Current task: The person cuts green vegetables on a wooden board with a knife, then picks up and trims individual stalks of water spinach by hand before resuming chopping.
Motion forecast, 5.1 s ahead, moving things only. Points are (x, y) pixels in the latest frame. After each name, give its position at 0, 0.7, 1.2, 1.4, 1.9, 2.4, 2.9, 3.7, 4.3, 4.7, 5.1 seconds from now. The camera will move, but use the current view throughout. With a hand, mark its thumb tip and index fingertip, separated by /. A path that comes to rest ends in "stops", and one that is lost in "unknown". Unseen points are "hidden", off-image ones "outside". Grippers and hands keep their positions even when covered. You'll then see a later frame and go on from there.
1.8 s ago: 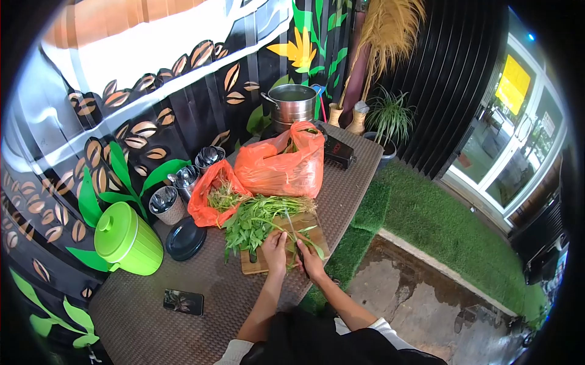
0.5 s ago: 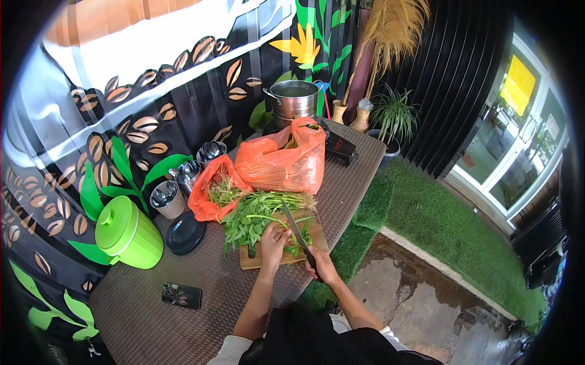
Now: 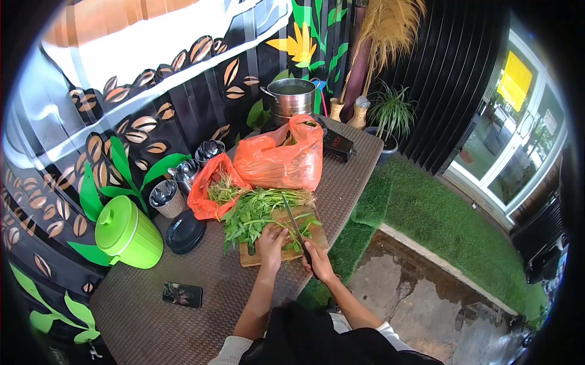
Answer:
black-handled kitchen knife: (298, 234) (291, 232) (290, 209) (293, 225) (292, 231) (292, 229) (292, 224) (292, 216) (291, 229) (288, 230) (288, 218)
water spinach stalk: (282, 226) (283, 229) (276, 228) (278, 227) (277, 220) (282, 221) (278, 221) (263, 223) (273, 227) (273, 227) (268, 229)
left hand: (286, 227)/(279, 220) (283, 228)/(279, 223) (275, 227)/(269, 219) (276, 225)/(272, 216) (279, 221)/(279, 215) (285, 223)/(284, 217) (285, 224)/(284, 219) (273, 225)/(272, 222) stops
right hand: (308, 241)/(300, 233) (297, 236)/(293, 228) (298, 212)/(294, 217) (300, 226)/(294, 227) (301, 232)/(295, 230) (303, 233)/(295, 229) (302, 231)/(294, 225) (297, 211)/(292, 213) (299, 229)/(289, 225) (294, 231)/(288, 227) (290, 212)/(287, 222)

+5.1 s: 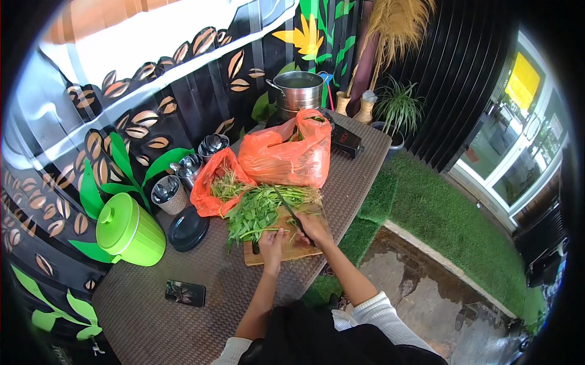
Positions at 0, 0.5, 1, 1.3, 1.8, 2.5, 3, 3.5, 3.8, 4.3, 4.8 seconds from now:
black-handled kitchen knife: (294, 217) (306, 215) (335, 216) (340, 222) (342, 226) (324, 230) (328, 229) (329, 230) (331, 231) (329, 237) (334, 235)
water spinach stalk: (273, 229) (297, 230) (319, 225) (324, 229) (326, 230) (311, 234) stops
left hand: (281, 227)/(279, 225) (303, 242)/(302, 240) (300, 231)/(299, 223) (297, 228)/(298, 223) (293, 216)/(292, 212) (311, 223)/(311, 218) (314, 228)/(315, 222) (317, 230)/(318, 224) (319, 231)/(320, 226) (318, 233)/(318, 227) (320, 235)/(320, 233)
right hand: (296, 211)/(293, 221) (302, 234)/(305, 233) (323, 232)/(324, 234) (328, 238)/(329, 240) (330, 240)/(331, 242) (317, 241)/(319, 240) (339, 232)/(328, 227) (340, 235)/(328, 229) (341, 237)/(331, 230) (338, 242)/(327, 234) (343, 242)/(333, 231)

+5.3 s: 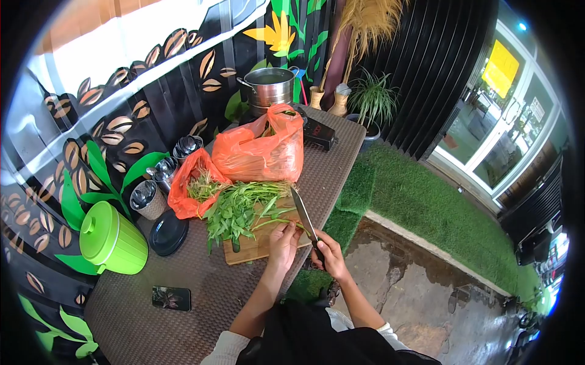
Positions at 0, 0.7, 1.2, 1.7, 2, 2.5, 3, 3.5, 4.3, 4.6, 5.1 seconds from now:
water spinach stalk: (286, 222) (291, 222) (294, 223) (297, 223) (297, 223) (297, 224) (300, 226) (303, 228) (303, 232) stops

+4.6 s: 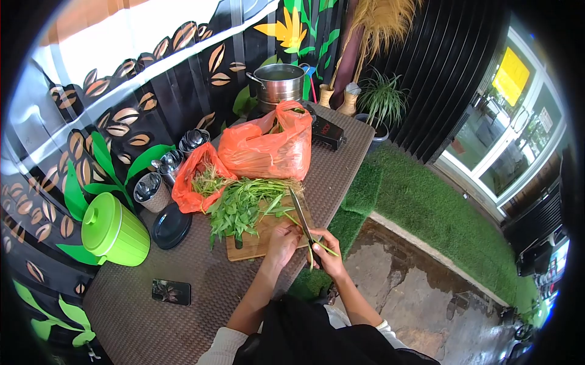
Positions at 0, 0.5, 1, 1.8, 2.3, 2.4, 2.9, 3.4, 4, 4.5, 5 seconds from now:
black-handled kitchen knife: (306, 230) (309, 228) (312, 227) (309, 225) (308, 222) (307, 222) (307, 222) (304, 223) (293, 219) (288, 214) (262, 216)
water spinach stalk: (307, 234) (310, 235) (313, 236) (312, 237) (311, 235) (311, 235) (312, 235) (310, 231) (302, 229) (299, 224) (282, 217)
left hand: (298, 227)/(300, 221) (297, 222)/(299, 217) (302, 225)/(305, 219) (300, 223)/(301, 216) (301, 222)/(302, 216) (298, 220)/(301, 215) (300, 223)/(302, 219) (293, 221)/(297, 215) (285, 218)/(290, 213) (283, 219)/(287, 213) (248, 218)/(249, 213)
right hand: (312, 241)/(308, 227) (318, 240)/(311, 228) (318, 239)/(314, 230) (318, 237)/(313, 229) (316, 234)/(313, 227) (316, 235)/(313, 228) (314, 234)/(311, 226) (311, 234)/(307, 223) (301, 230)/(297, 220) (297, 225)/(294, 217) (268, 215)/(267, 217)

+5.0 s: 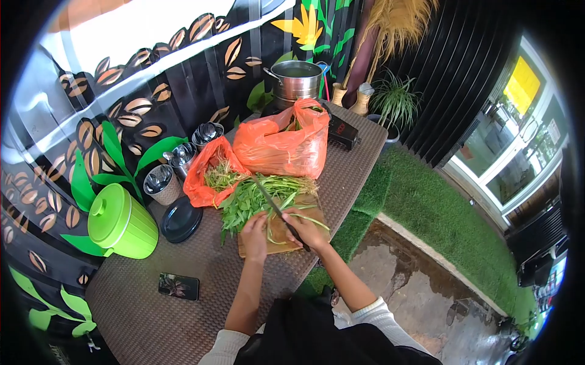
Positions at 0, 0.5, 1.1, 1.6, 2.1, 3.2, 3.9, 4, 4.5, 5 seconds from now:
black-handled kitchen knife: (279, 214) (285, 229) (308, 249) (309, 247) (309, 245) (305, 239) (303, 239) (302, 241) (301, 235) (300, 241)
water spinach stalk: (297, 215) (299, 206) (299, 206) (298, 206) (294, 233) stops
left hand: (263, 215)/(264, 210) (253, 218)/(251, 210) (288, 229)/(287, 227) (294, 206)/(293, 204) (295, 232)/(295, 228) stops
right hand: (286, 213)/(283, 215) (291, 233)/(281, 238) (313, 258)/(314, 258) (310, 256)/(314, 253) (310, 253)/(316, 250) (304, 250)/(313, 248) (302, 250)/(311, 248) stops

